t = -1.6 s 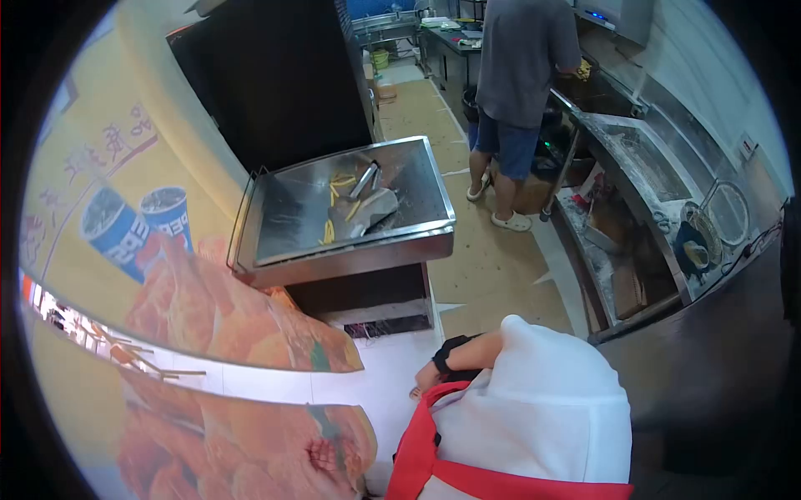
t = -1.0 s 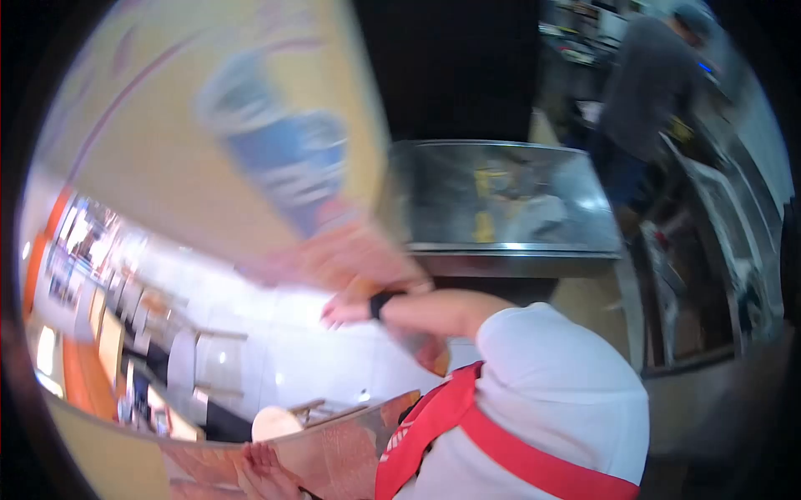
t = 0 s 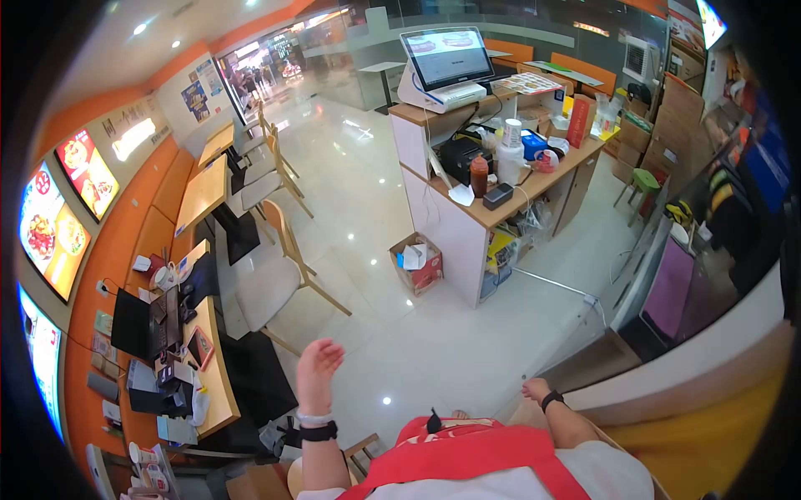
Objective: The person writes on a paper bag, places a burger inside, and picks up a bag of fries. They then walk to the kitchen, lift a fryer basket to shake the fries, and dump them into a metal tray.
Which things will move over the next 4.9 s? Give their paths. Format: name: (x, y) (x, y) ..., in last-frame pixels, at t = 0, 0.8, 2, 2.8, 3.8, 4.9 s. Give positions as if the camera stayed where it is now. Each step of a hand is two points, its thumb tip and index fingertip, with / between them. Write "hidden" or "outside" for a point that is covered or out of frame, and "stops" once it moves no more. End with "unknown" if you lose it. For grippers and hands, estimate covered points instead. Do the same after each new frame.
black marker pen with red end: hidden hidden (538, 128) (538, 128) (540, 127) (571, 124)
left hand: (313, 345)/(328, 341) (491, 184)/(498, 191) (552, 164)/(556, 170) (578, 142)/(581, 147) (541, 133)/(538, 133) (573, 133)/(573, 136)
right hand: (524, 383)/(521, 386) (517, 357)/(517, 363) (601, 242)/(600, 247) (610, 171)/(611, 174) (578, 135)/(571, 137) (565, 122)/(567, 124)

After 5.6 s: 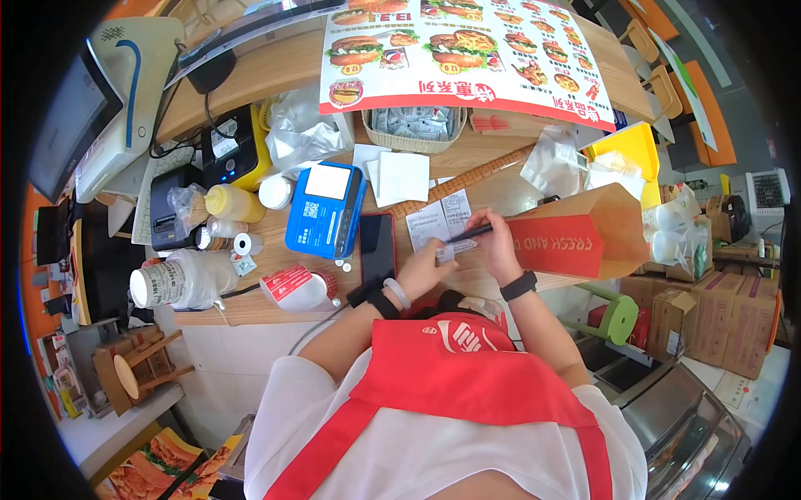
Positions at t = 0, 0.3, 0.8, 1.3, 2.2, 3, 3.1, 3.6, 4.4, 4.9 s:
black marker pen with red end: (468, 234) (455, 215) (459, 237) (452, 261) (447, 262) (454, 142) stops
brown and red paper takeaway bag: (573, 239) (573, 239) (573, 239) (573, 239) (573, 239) (573, 239) (573, 239) (573, 239) (563, 225) (570, 233)
left hand: (456, 263)/(447, 250) (433, 260)/(413, 223) (433, 257)/(412, 222) (448, 271)/(446, 241) (427, 209)/(427, 230) (420, 235)/(430, 234) (421, 237)/(431, 236) (456, 250)/(462, 252) (529, 264)/(530, 264) (537, 268)/(535, 267)
right hand: (491, 205)/(477, 217) (456, 211)/(454, 211) (462, 234)/(461, 233) (467, 263)/(466, 261) (467, 275)/(465, 282) (471, 248)/(464, 235) (482, 265)/(473, 260) (526, 280)/(523, 293) (581, 276)/(583, 263) (582, 266)/(587, 250)

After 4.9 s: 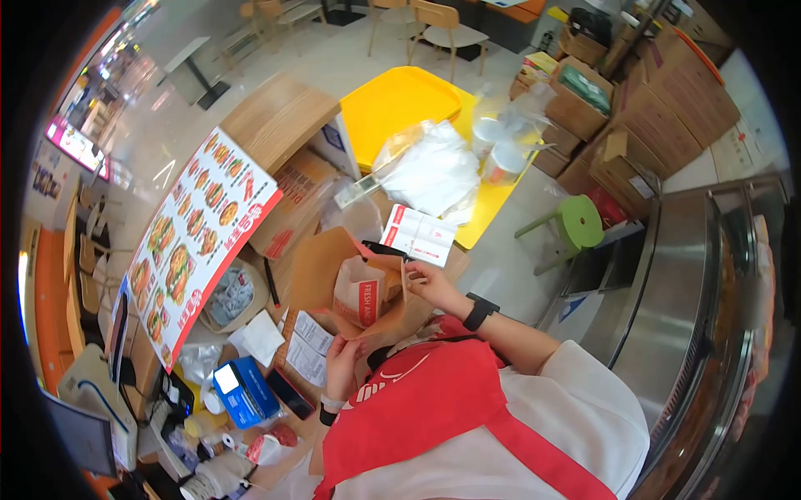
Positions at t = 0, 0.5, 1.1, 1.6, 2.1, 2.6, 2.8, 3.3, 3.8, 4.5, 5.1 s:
brown and red paper takeaway bag: (354, 287) (343, 279) (354, 265) (342, 277) (342, 285) (347, 302) (343, 308) (345, 331) stops
white paper bag of fries: (360, 291) (360, 291) (360, 291) (360, 291) (360, 291) (354, 293) (350, 300) (283, 356) (330, 469) outside outside
left hand: (354, 339)/(357, 337) (375, 332)/(371, 317) (396, 316)/(388, 296) (366, 333)/(356, 315) (359, 354)/(345, 342) (374, 375)/(365, 358) (372, 375)/(360, 358) (312, 395)/(310, 361) (294, 489)/(291, 456) outside outside
right hand: (408, 287)/(402, 269) (489, 279)/(488, 279) (526, 376)/(529, 376) (513, 330)/(510, 331) (429, 216)/(427, 217) (379, 304)/(378, 291) (365, 312)/(375, 306) (336, 363)/(337, 368) (380, 492)/outside outside outside

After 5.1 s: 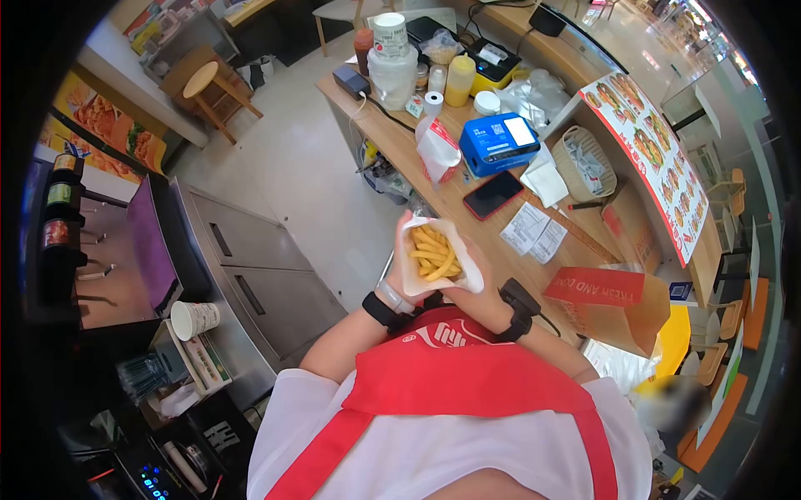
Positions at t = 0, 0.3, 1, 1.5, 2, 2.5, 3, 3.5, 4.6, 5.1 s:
white paper bag of fries: (438, 255) (451, 261) (469, 259) (438, 253) (437, 248) (437, 263) (424, 253) (421, 256) (456, 261) (471, 269)
left hand: (406, 224)/(440, 220) (412, 216)/(451, 212) (425, 198)/(477, 214) (415, 216)/(451, 230) (407, 218)/(444, 219) (411, 211)/(447, 228) (386, 210)/(426, 211) (394, 208)/(431, 217) (420, 203)/(455, 216) (450, 199)/(479, 225)
right hand: (435, 279)/(447, 229) (448, 277)/(459, 228) (466, 269)/(483, 221) (478, 284)/(494, 240) (465, 297)/(474, 259) (461, 295)/(471, 255) (452, 298)/(457, 263) (453, 294)/(456, 262) (452, 286)/(469, 236) (463, 284)/(472, 240)

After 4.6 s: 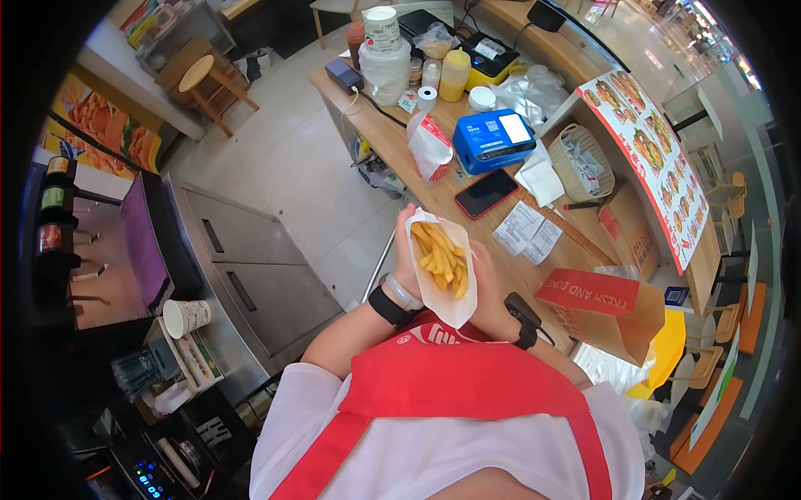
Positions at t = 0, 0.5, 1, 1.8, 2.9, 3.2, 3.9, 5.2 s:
white paper bag of fries: (442, 265) (456, 275) (462, 272) (469, 281) (473, 284) (479, 284) (443, 257) (435, 240)
left hand: (404, 205)/(439, 220) (432, 204)/(462, 232) (429, 212)/(477, 234) (435, 227)/(485, 247) (438, 235)/(490, 251) (442, 234)/(491, 248) (410, 220)/(447, 220) (406, 199)/(447, 208)
right hand: (437, 290)/(454, 241) (448, 289)/(458, 244) (445, 284)/(462, 241) (448, 293)/(461, 253) (455, 295)/(471, 260) (457, 292)/(473, 261) (467, 300)/(487, 261) (449, 319)/(449, 308)

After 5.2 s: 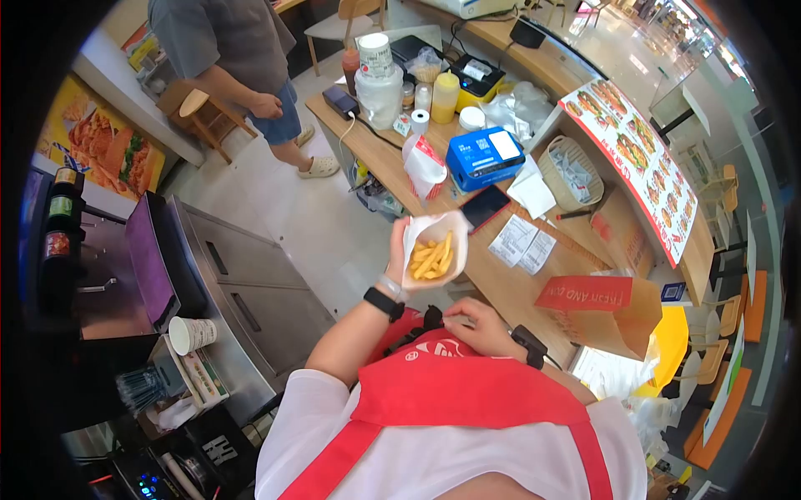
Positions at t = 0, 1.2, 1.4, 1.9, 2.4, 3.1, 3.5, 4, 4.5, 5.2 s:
white paper bag of fries: (433, 251) (399, 239) (399, 242) (401, 256) (399, 269) (410, 258) (432, 257) (446, 267) (445, 273) (429, 261)
left hand: (404, 214)/(443, 221) (371, 210)/(410, 208) (370, 222)/(407, 216) (380, 236)/(404, 233) (380, 225)/(415, 235) (388, 214)/(415, 225) (405, 206)/(441, 227) (420, 216)/(451, 230) (422, 221)/(460, 240) (410, 209)/(446, 224)
right hand: (450, 326)/(450, 316) (445, 321)/(442, 318) (443, 319)/(441, 315) (442, 315)/(440, 312) (445, 313)/(443, 311) (441, 317)/(439, 315) (450, 311)/(447, 301) (454, 306)/(466, 259) (456, 304)/(467, 256) (462, 304)/(477, 259)

